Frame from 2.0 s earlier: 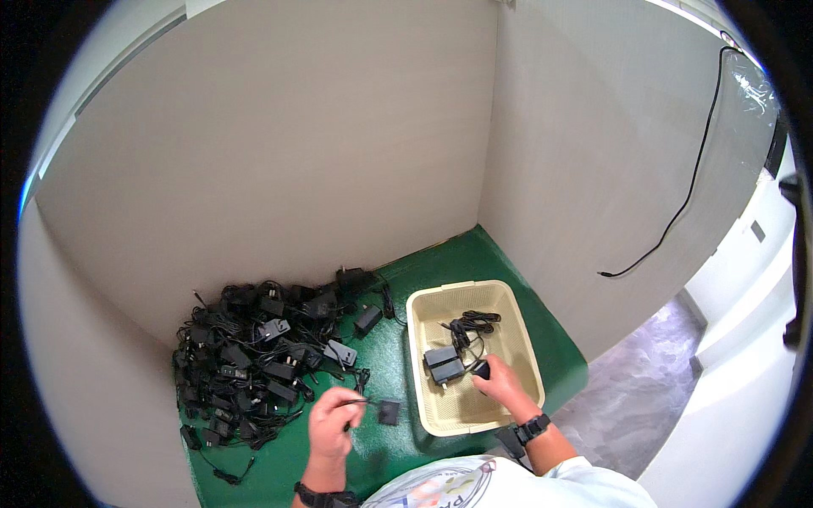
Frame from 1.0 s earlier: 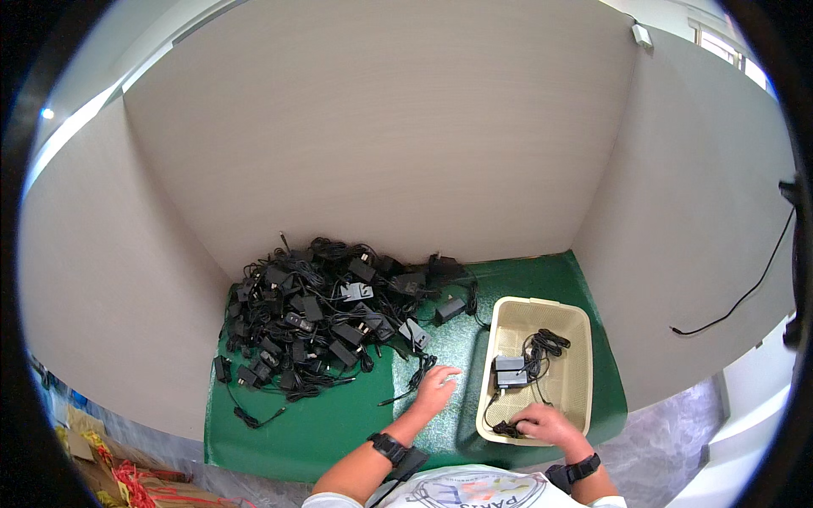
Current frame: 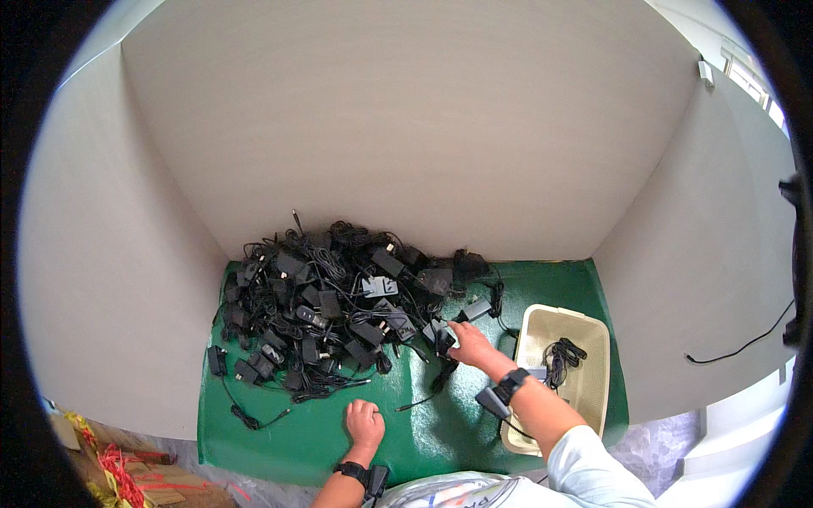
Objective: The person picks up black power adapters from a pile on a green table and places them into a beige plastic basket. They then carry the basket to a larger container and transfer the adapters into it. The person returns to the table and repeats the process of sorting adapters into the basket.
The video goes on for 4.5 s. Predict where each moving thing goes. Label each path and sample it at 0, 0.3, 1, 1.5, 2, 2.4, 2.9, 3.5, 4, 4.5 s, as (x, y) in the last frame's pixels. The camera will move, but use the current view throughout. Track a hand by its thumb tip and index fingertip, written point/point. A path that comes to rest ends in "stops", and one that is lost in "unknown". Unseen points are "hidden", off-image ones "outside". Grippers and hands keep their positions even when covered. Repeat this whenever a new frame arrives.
black power adapter: (442, 335) (435, 336) (490, 387) (576, 407) (568, 358) (534, 374) stops
black power adapter: hidden hidden hidden hidden hidden hidden hidden (452, 392) (428, 375) (462, 409)
left hand: (373, 413)/(374, 412) (375, 412)/(377, 411) (373, 406)/(375, 406) (432, 401)/(435, 387) (429, 394)/(432, 382) (432, 388)/(431, 373) (431, 380)/(426, 368) (426, 434)/(434, 423) (366, 419)/(366, 407) (424, 410)/(428, 389)
right hand: (451, 352)/(451, 322) (436, 351)/(442, 329) (502, 410)/(482, 380) (576, 425)/(569, 393) (561, 372)/(567, 358) (540, 383)/(548, 364) (552, 388)/(553, 376) (513, 373)/(508, 362) (456, 377)/(451, 348) (460, 379)/(451, 375)

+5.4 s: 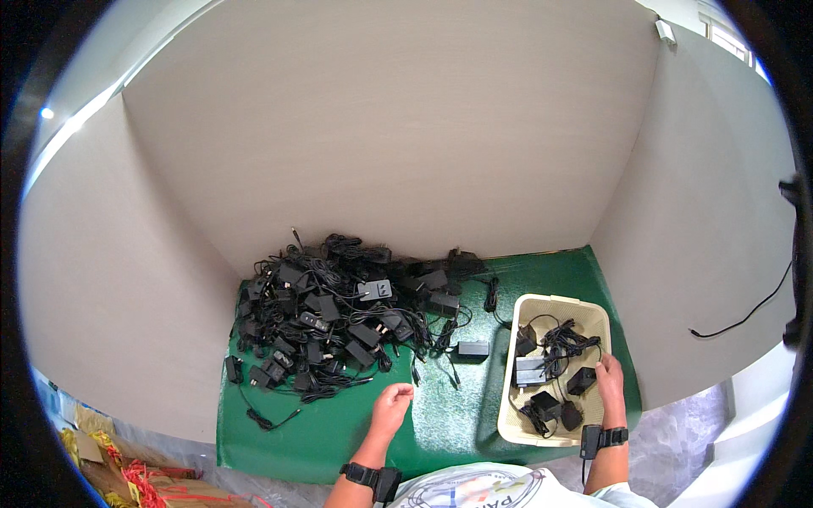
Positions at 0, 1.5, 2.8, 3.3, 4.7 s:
black power adapter: (471, 351) (471, 351) (507, 368) (581, 374) hidden
black power adapter: (365, 335) (367, 340) (438, 417) (432, 433) (441, 433)
left hand: (407, 394)/(410, 386) (367, 357)/(364, 325) (446, 425)/(437, 406) (431, 413)/(427, 401) (414, 401)/(412, 402)
right hand: (598, 364)/(602, 353) (526, 355)/(521, 348) (504, 385)/(495, 356) (574, 372)/(581, 360) (444, 396)/(445, 384)

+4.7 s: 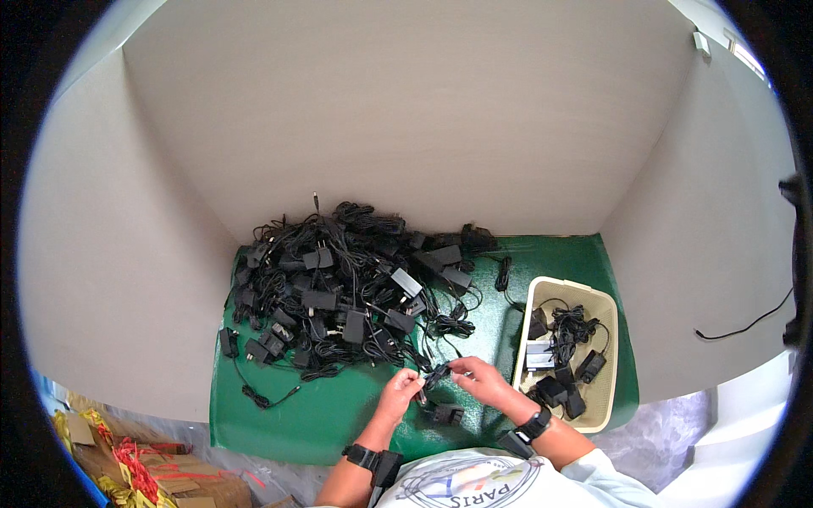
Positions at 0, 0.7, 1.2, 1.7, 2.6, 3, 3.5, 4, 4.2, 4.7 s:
black power adapter: (446, 414) (465, 366) (487, 375) (507, 360) (576, 380) (567, 376) (563, 353) (562, 375) stops
left hand: (422, 380)/(419, 381) (450, 402)/(452, 389) (436, 393)/(429, 366) (440, 391)/(430, 363) (437, 383)/(439, 382) (426, 384)/(429, 377) (416, 390)/(415, 374) (417, 393)/(415, 373) (415, 392)/(412, 373) (445, 400)/(447, 377)
right hand: (454, 377)/(454, 364) (468, 376)/(462, 369) (502, 353)/(503, 344) (518, 359)/(518, 326) (658, 334)/(662, 302) (597, 338)/(606, 320) (555, 369)/(559, 352) (468, 379)/(464, 362) (461, 380)/(457, 364) (465, 371)/(456, 350)

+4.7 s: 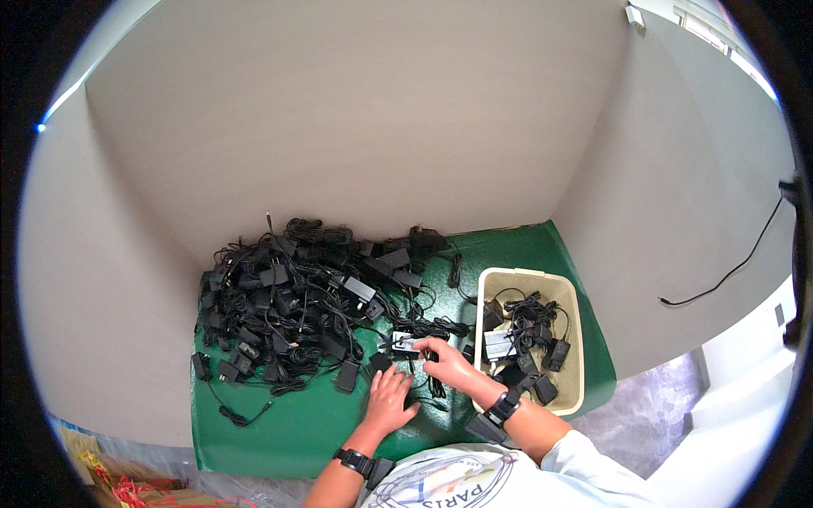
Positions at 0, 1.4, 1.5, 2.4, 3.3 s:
black power adapter: (382, 363) (506, 399) (506, 399) (506, 399) hidden
black power adapter: (405, 343) (405, 343) (410, 342) (398, 362) (515, 369)
left hand: (411, 400)/(410, 377) (404, 365)/(402, 345) (397, 358)/(393, 337) (374, 360)/(370, 345) (503, 377)/(510, 352)
right hand: (425, 368)/(414, 349) (509, 372)/(510, 345) (509, 371)/(510, 345) (507, 368)/(507, 342) (514, 366)/(517, 355)

